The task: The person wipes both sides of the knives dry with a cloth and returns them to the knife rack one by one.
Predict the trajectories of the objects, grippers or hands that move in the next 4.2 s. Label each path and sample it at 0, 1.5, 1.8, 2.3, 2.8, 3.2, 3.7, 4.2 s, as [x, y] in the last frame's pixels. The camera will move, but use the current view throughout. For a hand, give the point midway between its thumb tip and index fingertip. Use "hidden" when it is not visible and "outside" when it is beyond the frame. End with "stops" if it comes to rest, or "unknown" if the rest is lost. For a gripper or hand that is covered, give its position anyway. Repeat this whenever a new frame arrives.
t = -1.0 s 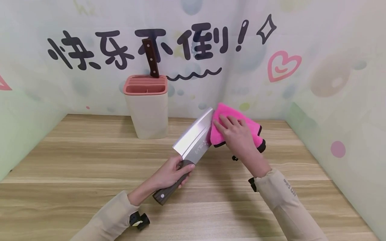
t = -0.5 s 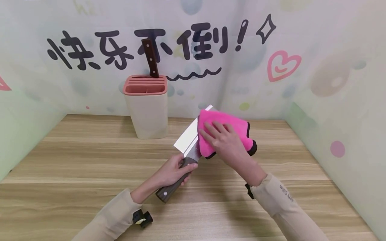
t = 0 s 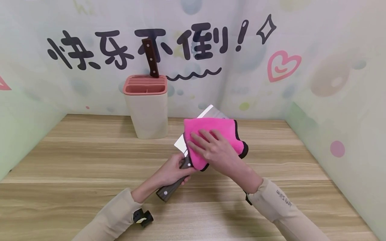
steel cleaver with dark handle: [189, 150] [191, 153] [191, 153] [189, 152] [181, 149] [179, 145] stops
pink cloth with black trim: [213, 141] [220, 131] [223, 129] [230, 128] [236, 134] [234, 147] [232, 153] [233, 155]
left hand: [195, 168] [191, 174] [191, 175] [187, 174] [180, 170] [180, 166] [181, 162] [183, 159]
right hand: [196, 145] [204, 133] [210, 129] [219, 129] [225, 133] [222, 146] [218, 158] [202, 152]

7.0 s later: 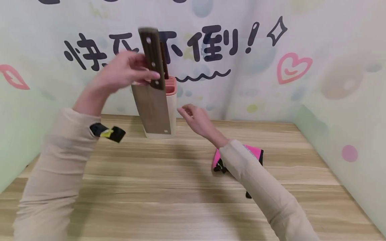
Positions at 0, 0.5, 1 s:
right hand: [179, 108] [170, 94] unknown

